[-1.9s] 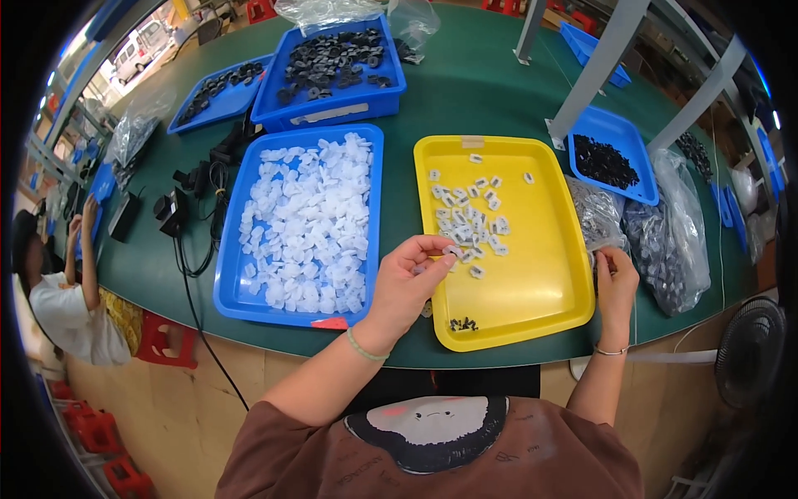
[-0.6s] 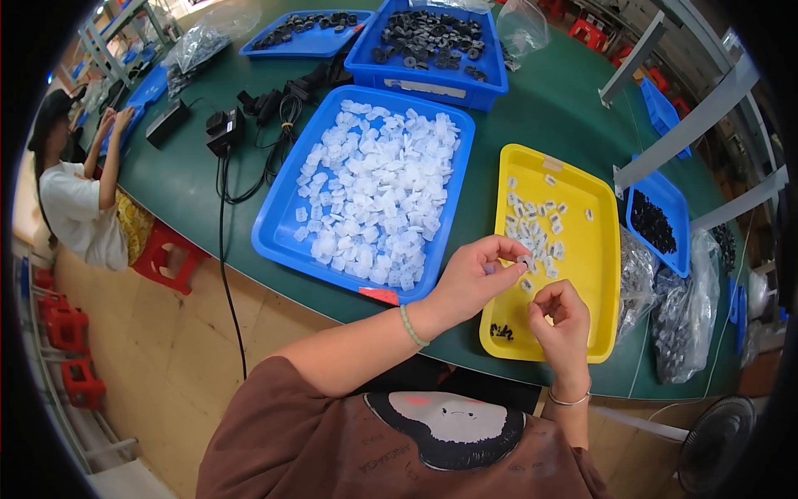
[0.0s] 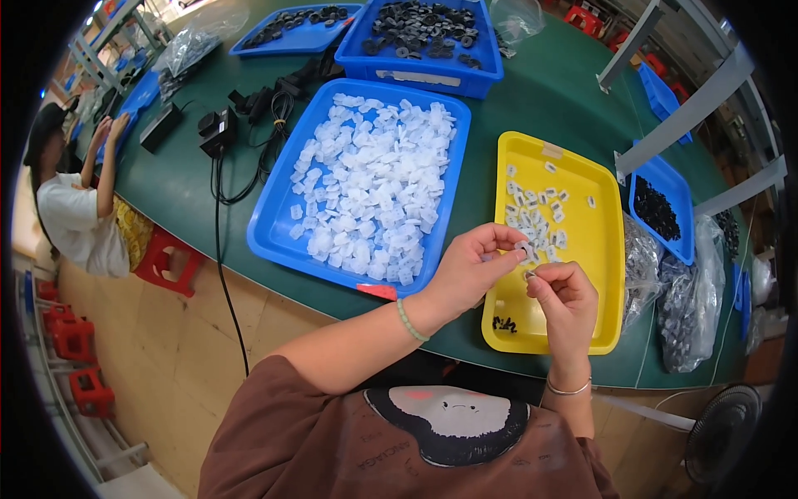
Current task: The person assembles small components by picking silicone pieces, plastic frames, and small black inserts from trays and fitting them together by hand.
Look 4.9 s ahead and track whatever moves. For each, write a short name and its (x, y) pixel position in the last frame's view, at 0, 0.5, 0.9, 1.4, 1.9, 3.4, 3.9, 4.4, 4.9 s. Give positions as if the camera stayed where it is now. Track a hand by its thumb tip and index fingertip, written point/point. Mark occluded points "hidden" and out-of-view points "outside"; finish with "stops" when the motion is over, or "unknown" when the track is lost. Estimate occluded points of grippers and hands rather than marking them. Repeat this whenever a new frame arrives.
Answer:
translucent white silicone piece: (475, 299) (475, 299) (475, 299) (475, 299) (475, 299) (475, 299) (475, 299) (497, 273) (519, 245)
small gray frame: (530, 277) (523, 262) (524, 259) (525, 260) (519, 260) (525, 251) hidden hidden hidden
right hand: (532, 281)/(537, 276) (531, 274)/(531, 262) (531, 269)/(525, 258) (535, 265)/(531, 250) (533, 266)/(530, 253) (532, 254)/(538, 248) (549, 288)/(551, 282) (512, 323)/(514, 318) (512, 315)/(516, 311)

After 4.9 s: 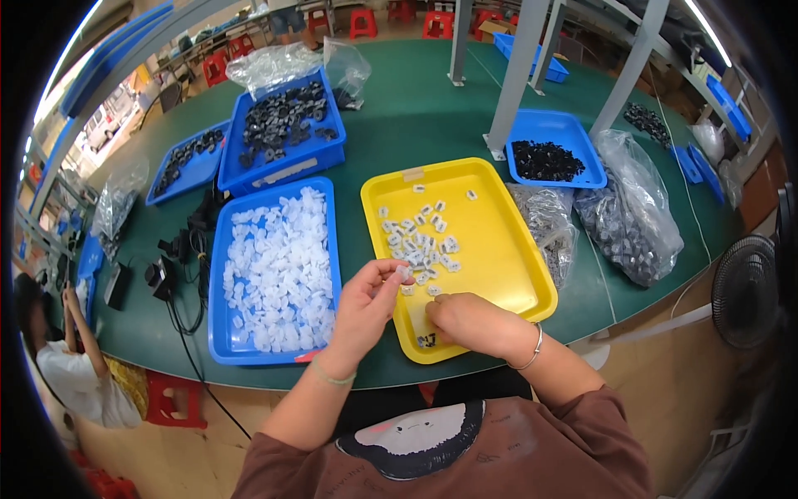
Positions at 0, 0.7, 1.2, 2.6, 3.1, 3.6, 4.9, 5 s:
translucent white silicone piece: (405, 272) (414, 273) (413, 276) (423, 279) (426, 286) (409, 278) stops
small black insert: hidden hidden hidden hidden (426, 286) (409, 280) stops
left hand: (401, 281)/(406, 273) (411, 282)/(412, 268) (413, 285)/(410, 273) (416, 288)/(418, 281) (420, 292)/(418, 285) (406, 286)/(408, 274) stops
right hand: (442, 328)/(445, 323) (442, 283)/(439, 282) (429, 277)/(427, 275) (431, 279)/(432, 275) (435, 290)/(438, 283) (550, 256)/(551, 250) (426, 284)/(428, 270) (426, 284)/(428, 271)

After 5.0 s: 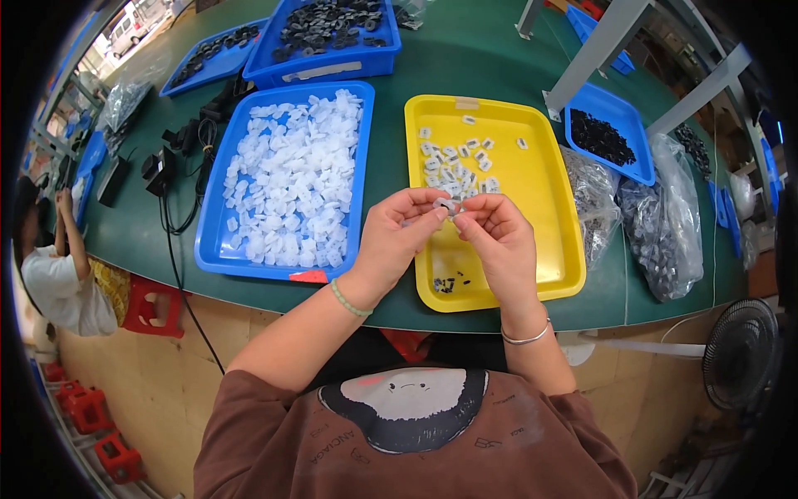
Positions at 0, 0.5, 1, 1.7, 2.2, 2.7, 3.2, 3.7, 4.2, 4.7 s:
translucent white silicone piece: hidden hidden hidden hidden hidden hidden (403, 187) (438, 195) (451, 204) (451, 207)
small black insert: hidden hidden hidden (461, 273) (461, 273) (462, 257) (464, 239) (466, 219) (455, 207) hidden
left hand: (442, 213)/(445, 199) (444, 214)/(447, 201) (441, 210)/(445, 201) (442, 214)/(452, 206) (442, 212)/(452, 204) (407, 193)/(411, 161) (395, 181)/(408, 167) (428, 198)/(437, 186) (441, 214)/(443, 208) (442, 215)/(446, 210)
right hand: (461, 220)/(466, 206) (471, 219)/(471, 202) (462, 215)/(462, 210) (463, 213)/(466, 212) (464, 213)/(463, 214) (467, 274)/(470, 269) (475, 246)/(472, 239) (471, 225)/(468, 217) (461, 212)/(461, 208) (459, 212)/(461, 207)

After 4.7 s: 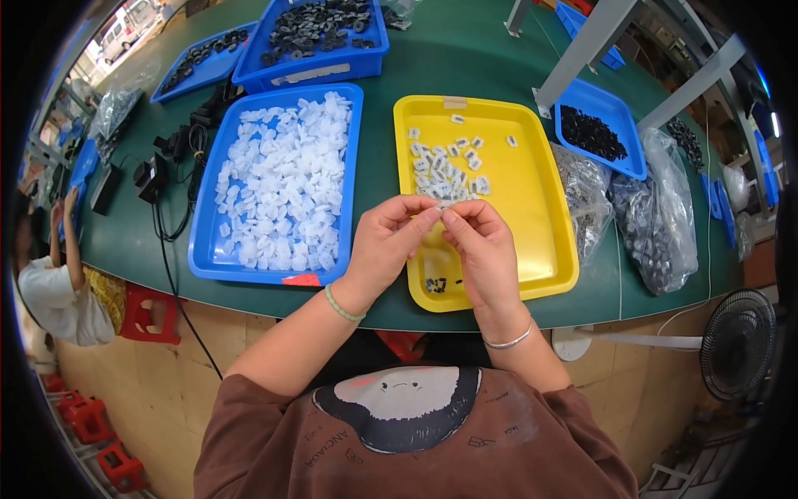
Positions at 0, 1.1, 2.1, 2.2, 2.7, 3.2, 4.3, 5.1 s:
translucent white silicone piece: hidden hidden hidden hidden hidden hidden (392, 196) (436, 202)
small gray frame: hidden hidden hidden (497, 227) (446, 211) (446, 207) hidden hidden
small black insert: (459, 281) (459, 281) (459, 281) (459, 281) (459, 281) (459, 281) hidden (453, 226)
left hand: (432, 216)/(436, 210) (430, 221)/(429, 214) (429, 216)/(430, 205) (430, 217)/(431, 206) (429, 213)/(430, 204) (430, 214)/(436, 210) (391, 198)/(398, 162) (424, 207)/(430, 191)
right hand: (449, 213)/(451, 208) (527, 232)/(531, 225) (575, 231)/(573, 223) (507, 234)/(505, 225) (449, 221)/(460, 216) (451, 213)/(464, 210) (461, 281)/(465, 276) (458, 233)/(458, 225)

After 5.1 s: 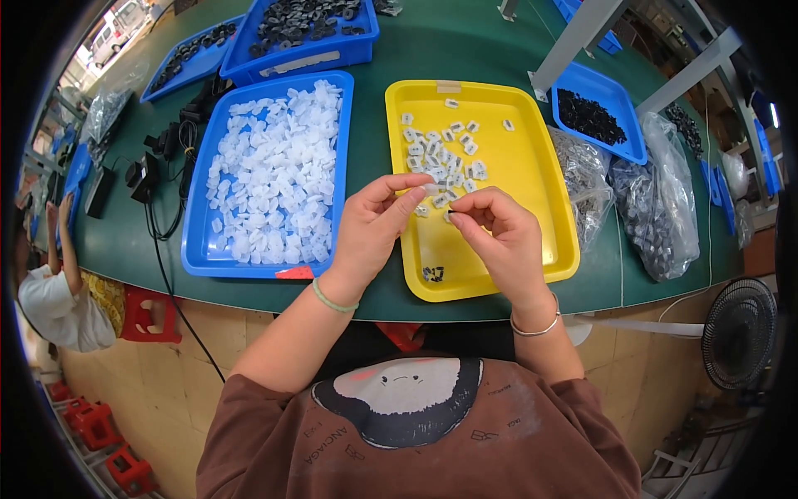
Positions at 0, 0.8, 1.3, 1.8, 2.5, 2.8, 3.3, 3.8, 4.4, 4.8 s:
translucent white silicone piece: (431, 188) (433, 189) (439, 192) (440, 198) (448, 217) (450, 221) (427, 201) (422, 195) stops
small gray frame: hidden hidden hidden hidden hidden hidden hidden (580, 215) (450, 199) (441, 201)
small black insert: (449, 213) (436, 191) hidden hidden hidden (451, 221) (431, 203) (423, 197) stops
left hand: (418, 194)/(424, 177) (423, 201)/(430, 189) (426, 203)/(433, 196) (430, 207)/(432, 198) (439, 225)/(442, 214) (432, 226)/(434, 215) (420, 209)/(425, 197) (416, 202)/(423, 189) stops
right hand: (455, 220)/(455, 212) (445, 198)/(445, 192) (445, 200)/(449, 195) (448, 205)/(453, 193) (451, 223)/(461, 216) (464, 229)/(475, 221) (582, 208)/(588, 205) (590, 209)/(585, 211) (456, 206)/(455, 210) (453, 207)/(447, 193)

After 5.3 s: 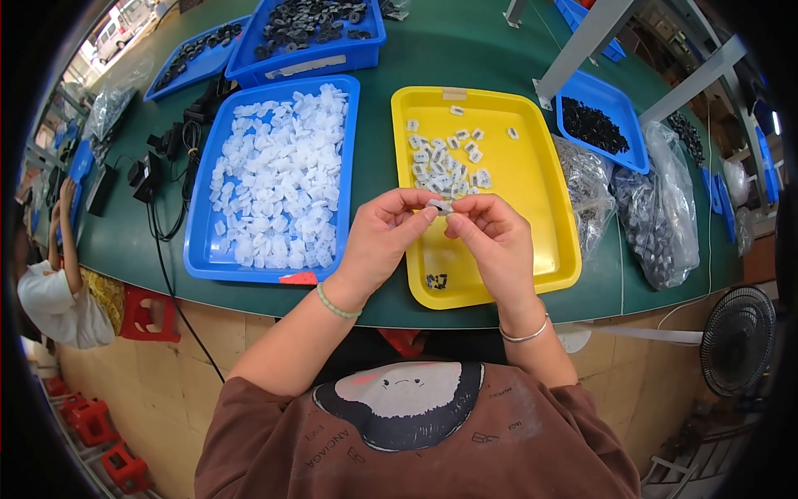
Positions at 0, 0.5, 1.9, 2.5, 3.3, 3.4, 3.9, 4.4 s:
translucent white silicone piece: hidden hidden (443, 194) (412, 185) (429, 194) (431, 195) (437, 202) (441, 204)
left hand: (430, 212)/(436, 199) (431, 212)/(441, 205) (421, 201)/(430, 182) (402, 186)/(415, 178) (419, 195)/(424, 186) (422, 198)/(426, 189) (425, 205)/(431, 193) (427, 209)/(433, 197)
right hand: (453, 218)/(455, 208) (452, 216)/(459, 208) (449, 196)/(451, 178) (443, 275)/(444, 262) (458, 261)/(461, 257) (458, 262)/(461, 255) (460, 233)/(457, 225) (455, 219)/(452, 213)

